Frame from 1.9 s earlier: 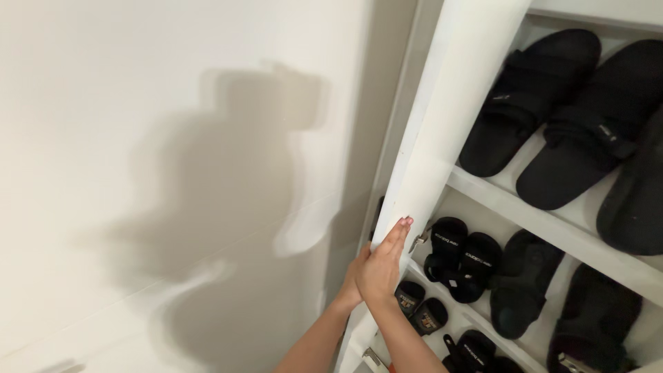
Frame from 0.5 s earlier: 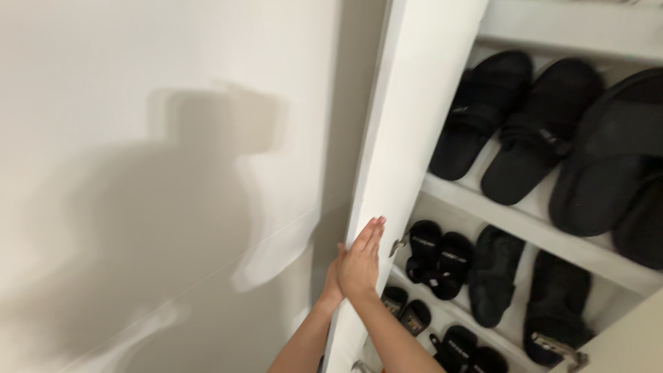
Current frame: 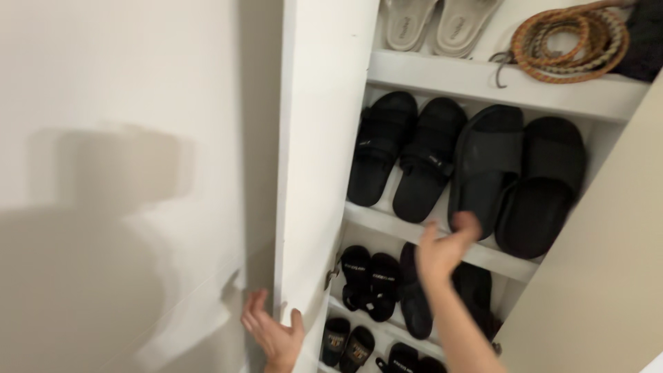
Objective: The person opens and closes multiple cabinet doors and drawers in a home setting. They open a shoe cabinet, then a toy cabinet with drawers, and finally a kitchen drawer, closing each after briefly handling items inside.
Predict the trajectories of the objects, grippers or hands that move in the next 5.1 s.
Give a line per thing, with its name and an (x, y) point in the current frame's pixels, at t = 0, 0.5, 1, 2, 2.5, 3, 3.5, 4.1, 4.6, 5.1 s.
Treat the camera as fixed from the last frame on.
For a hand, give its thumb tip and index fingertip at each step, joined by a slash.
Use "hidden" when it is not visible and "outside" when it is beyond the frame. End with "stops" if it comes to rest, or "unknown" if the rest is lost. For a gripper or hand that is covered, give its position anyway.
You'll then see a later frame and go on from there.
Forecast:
tall white cabinet door: (313, 192) (322, 162) stops
coiled orange bungee cords: (567, 44) (567, 44) (567, 44) (561, 34) (536, 45) (539, 65) hidden hidden hidden hidden
left hand: (289, 308)/(261, 293) (432, 190)/(444, 159) (443, 186)/(448, 147) (463, 189)/(473, 149) (463, 188)/(474, 149) (464, 189)/(466, 146) (408, 286)/(399, 275) (410, 300)/(414, 279) (419, 300)/(412, 277) (360, 296)/(342, 279)
right hand: (434, 221)/(463, 212) (492, 177)/(522, 181) (501, 176)/(527, 176) (567, 70)/(565, 62) (564, 66)/(554, 59) (533, 75)/(569, 44) (433, 319)/(443, 310) (447, 316)/(460, 307) (437, 326)/(448, 319) (379, 310)/(395, 303)

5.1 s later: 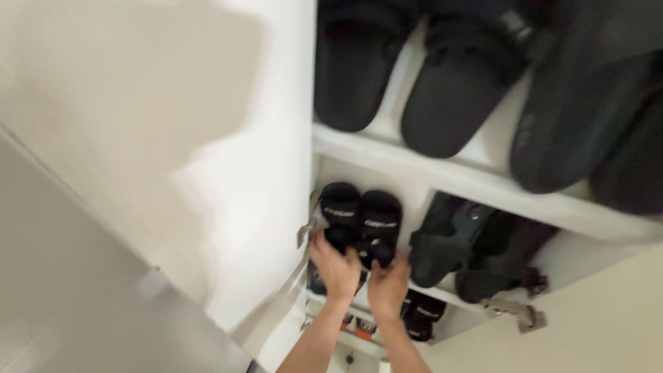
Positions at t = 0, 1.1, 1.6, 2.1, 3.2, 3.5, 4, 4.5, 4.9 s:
tall white cabinet door: (601, 321) (601, 321) (601, 321) (601, 321) (601, 321) outside outside outside outside
left hand: (349, 249)/(322, 230) (360, 320)/(357, 304) (393, 320)/(375, 300) (375, 321)/(357, 304) (393, 369)/(377, 347) outside/(426, 327) outside outside outside
right hand: (375, 263)/(395, 251) (385, 329)/(406, 317) (405, 323)/(432, 319) (403, 331)/(425, 329) (393, 369)/(412, 343) outside/(480, 349) outside outside outside

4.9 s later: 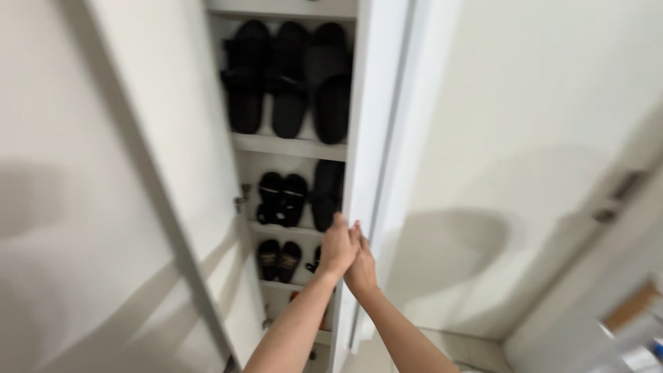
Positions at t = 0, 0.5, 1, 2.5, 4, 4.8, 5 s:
tall white cabinet door: (197, 181) (197, 181) (197, 181) (205, 147) (263, 154) (269, 150) (267, 150)
tall white cabinet door: (363, 181) (350, 149) (351, 140) (325, 167) (325, 167) (358, 141) (357, 141)
left hand: (354, 225)/(345, 223) (312, 197)/(310, 195) (319, 182)/(297, 162) (193, 202)/(182, 199) (306, 202)/(284, 184) (315, 206)/(296, 181) (314, 204)/(293, 179)
right hand: (342, 248)/(352, 225) (310, 221)/(326, 194) (305, 213)/(320, 187) (169, 197)/(201, 164) (287, 181)/(299, 169) (293, 178)/(299, 155) (292, 178)/(297, 154)

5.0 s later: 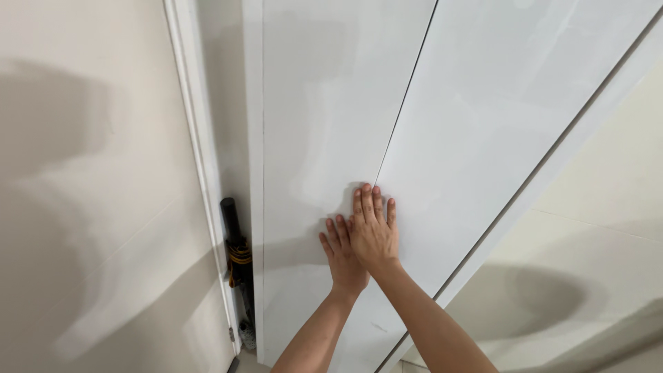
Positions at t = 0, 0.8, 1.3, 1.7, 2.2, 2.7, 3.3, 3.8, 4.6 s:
tall white cabinet door: (319, 176) (318, 184) (316, 194) (318, 191) (317, 186) (319, 182) (314, 186) (316, 177) (305, 193)
tall white cabinet door: (445, 186) (440, 198) (436, 209) (440, 204) (440, 197) (444, 196) (441, 202) (442, 200) (418, 228)
left hand: (367, 249)/(348, 217) (354, 250)/(351, 221) (356, 255)/(352, 223) (359, 246)/(346, 212) (359, 249)/(353, 218) (361, 244)/(360, 217) (360, 251)/(364, 226) (360, 248)/(364, 227) (362, 292)/(358, 265)
right hand: (351, 219)/(361, 190) (360, 266)/(367, 271) (359, 265)/(356, 279) (361, 266)/(355, 273) (357, 273)/(353, 277) (359, 270)/(355, 278) (360, 271)/(371, 247) (356, 267)/(363, 244) (369, 298)/(379, 266)

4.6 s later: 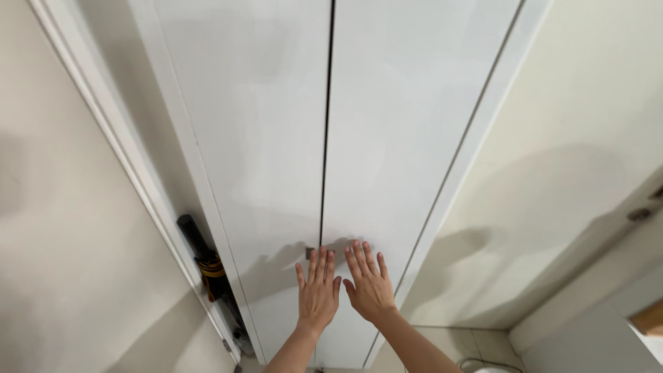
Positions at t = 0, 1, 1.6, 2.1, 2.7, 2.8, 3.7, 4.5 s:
left hand: (339, 276)/(330, 251) outside outside outside outside outside outside outside
right hand: (346, 280)/(349, 248) outside outside outside outside outside unknown

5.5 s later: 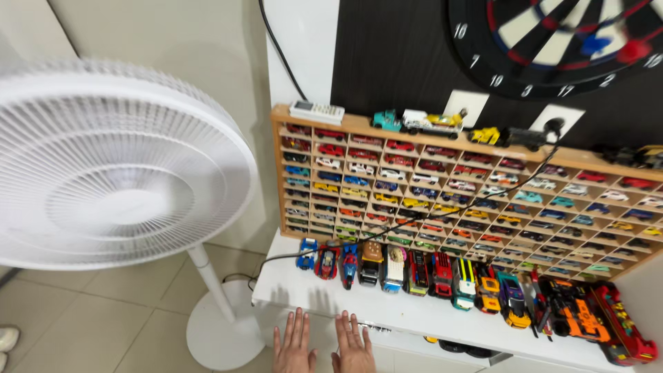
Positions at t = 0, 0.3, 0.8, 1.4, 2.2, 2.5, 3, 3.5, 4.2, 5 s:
small white cabinet door: (293, 323) (293, 323) (293, 323) (291, 327) (274, 337) (263, 345) (250, 348) outside stops
red Spider-Man bag: hidden hidden hidden (313, 325) (313, 325) (313, 325) (313, 325) (313, 325) (332, 338) (330, 358)
left hand: (316, 352)/(305, 314) (330, 357)/(321, 322) (321, 351)/(326, 322) (323, 348)/(325, 320) outside outside outside/(232, 372) (305, 343)/(297, 339) (325, 340)/(327, 333) (327, 313)/(329, 318)
right hand: (335, 358)/(342, 315) (347, 361)/(352, 327) (339, 356)/(341, 329) (337, 350)/(341, 327) outside outside outside/(281, 368) (320, 349)/(327, 319) (325, 357)/(337, 341) outside

